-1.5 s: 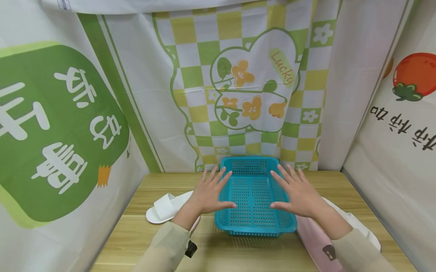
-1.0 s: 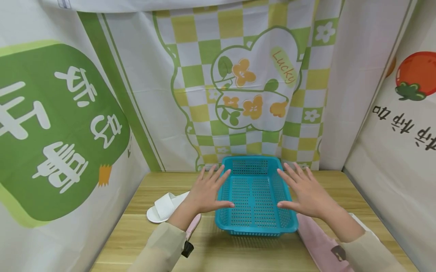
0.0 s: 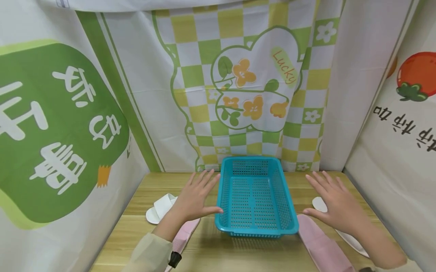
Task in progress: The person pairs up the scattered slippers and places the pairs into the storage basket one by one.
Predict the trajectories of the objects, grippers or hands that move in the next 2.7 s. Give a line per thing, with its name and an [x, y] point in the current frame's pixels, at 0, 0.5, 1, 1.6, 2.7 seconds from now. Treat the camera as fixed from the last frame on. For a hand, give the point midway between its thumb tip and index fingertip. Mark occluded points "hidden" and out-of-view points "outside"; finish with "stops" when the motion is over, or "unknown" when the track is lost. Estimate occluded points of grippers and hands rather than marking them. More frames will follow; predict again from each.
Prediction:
left hand: [216, 190] [204, 196] [191, 204] [178, 217] [173, 233]
right hand: [296, 191] [308, 199] [319, 208] [324, 219] [314, 245]

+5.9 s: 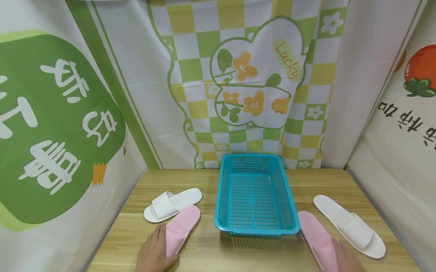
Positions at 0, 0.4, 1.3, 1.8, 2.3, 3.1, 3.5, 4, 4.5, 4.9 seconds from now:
pink slipper: [174, 238] [175, 232] [176, 221] [177, 215] [181, 208] [185, 201] [190, 198] [196, 194] [203, 190] [208, 190]
pink slipper: [323, 246] [325, 239] [335, 216] [338, 208] [337, 202] [333, 195] [328, 193] [323, 190] [316, 186] [310, 185]
left hand: [167, 236] [167, 233] [166, 224] [167, 215] [170, 208] [174, 202] [179, 200] [186, 196] [193, 192] [197, 192]
right hand: [317, 250] [319, 244] [331, 225] [334, 217] [333, 211] [331, 204] [327, 201] [323, 199] [317, 196] [312, 195]

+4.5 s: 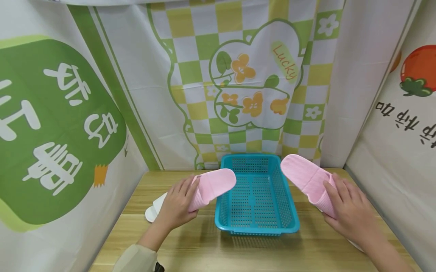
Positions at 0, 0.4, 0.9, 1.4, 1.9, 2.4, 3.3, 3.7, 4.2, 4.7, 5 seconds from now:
pink slipper: [204, 190] [208, 190] [214, 189] [221, 190] [225, 191] [228, 193] [231, 196] [233, 197] [236, 199] stops
pink slipper: [315, 185] [308, 184] [300, 186] [290, 191] [286, 194] [277, 198] [269, 201] [268, 202] stops
left hand: [193, 192] [197, 192] [201, 192] [208, 192] [214, 193] [217, 195] [224, 197] [227, 199] [230, 200] [233, 201] [234, 202]
right hand: [316, 194] [311, 194] [303, 196] [293, 198] [289, 202] [284, 206] [274, 207] [272, 208] [268, 209] stops

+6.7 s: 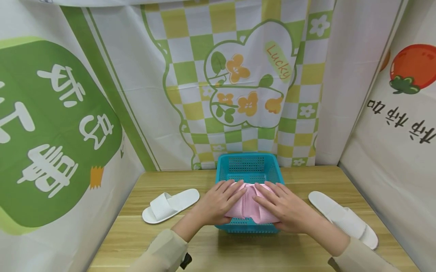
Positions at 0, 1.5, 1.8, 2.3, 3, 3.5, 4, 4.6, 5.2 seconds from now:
pink slipper: [238, 202] [239, 204] [239, 203] [239, 202] [238, 202] [239, 198] [240, 191] [244, 184] [248, 177]
pink slipper: [258, 203] [257, 205] [257, 205] [257, 205] [257, 205] [258, 203] [259, 200] [261, 194] [265, 188]
left hand: [233, 202] [232, 205] [233, 204] [232, 203] [232, 202] [231, 200] [228, 198] [222, 199] [218, 203]
right hand: [256, 208] [253, 212] [254, 211] [254, 211] [254, 212] [254, 209] [255, 205] [259, 197] [262, 191]

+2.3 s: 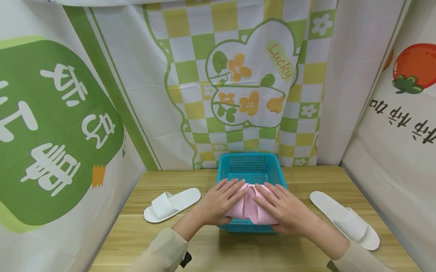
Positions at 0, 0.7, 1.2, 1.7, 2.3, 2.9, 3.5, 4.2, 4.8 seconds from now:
pink slipper: [240, 202] [240, 202] [240, 198] [241, 191] [246, 184] [249, 176] [254, 171] [255, 168] [257, 167]
pink slipper: [258, 205] [258, 205] [259, 203] [260, 199] [262, 193] [266, 188] [268, 183] stops
left hand: [234, 203] [233, 202] [232, 199] [230, 198] [224, 198] [219, 203] [217, 204] stops
right hand: [255, 210] [255, 212] [255, 209] [257, 204] [260, 196] [263, 191] [264, 185] [263, 183] [260, 181]

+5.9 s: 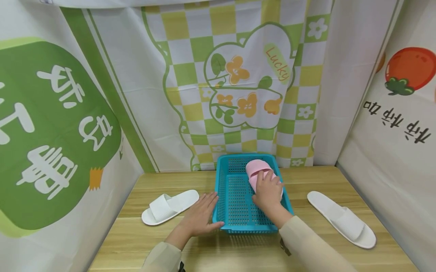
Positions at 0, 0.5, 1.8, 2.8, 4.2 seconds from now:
pink slipper: [264, 184] [264, 187] [264, 192] stops

